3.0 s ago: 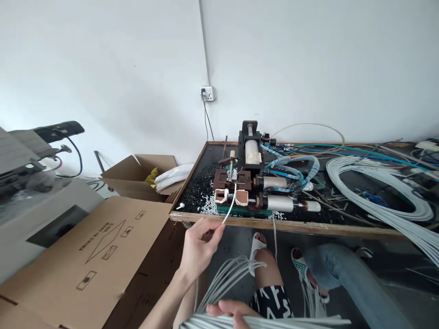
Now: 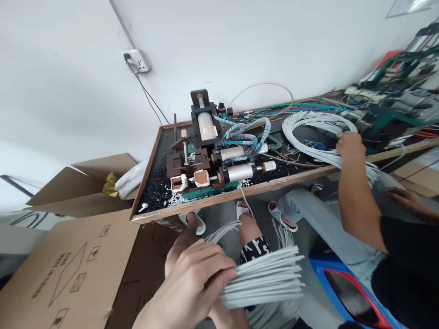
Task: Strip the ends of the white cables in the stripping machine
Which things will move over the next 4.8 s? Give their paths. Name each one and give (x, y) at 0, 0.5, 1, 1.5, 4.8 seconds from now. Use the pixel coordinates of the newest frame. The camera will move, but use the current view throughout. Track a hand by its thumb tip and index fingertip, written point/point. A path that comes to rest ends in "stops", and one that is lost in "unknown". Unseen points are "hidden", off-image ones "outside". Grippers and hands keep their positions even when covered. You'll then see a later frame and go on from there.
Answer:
bundle of white cables: (250, 281) (237, 278) (241, 285) (240, 286) (207, 306)
left hand: (233, 265)/(238, 276) (193, 219)/(191, 227) (192, 212)/(194, 218) (192, 213)/(195, 220) (187, 226)/(190, 226)
right hand: (343, 125)/(336, 134) (344, 127)/(339, 141) (331, 141)/(333, 162) (346, 143)/(350, 148) (211, 256)/(206, 252)

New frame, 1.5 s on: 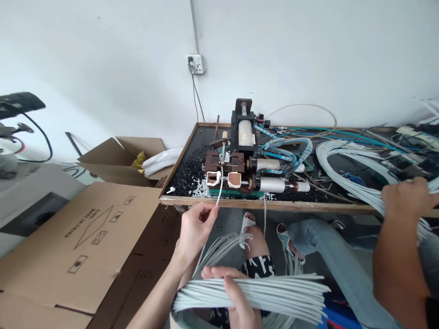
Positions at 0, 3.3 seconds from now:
bundle of white cables: (244, 293) (217, 298)
left hand: (217, 207)/(217, 214) (210, 217)/(213, 218)
right hand: (401, 184)/(404, 190) (228, 252)/(222, 247)

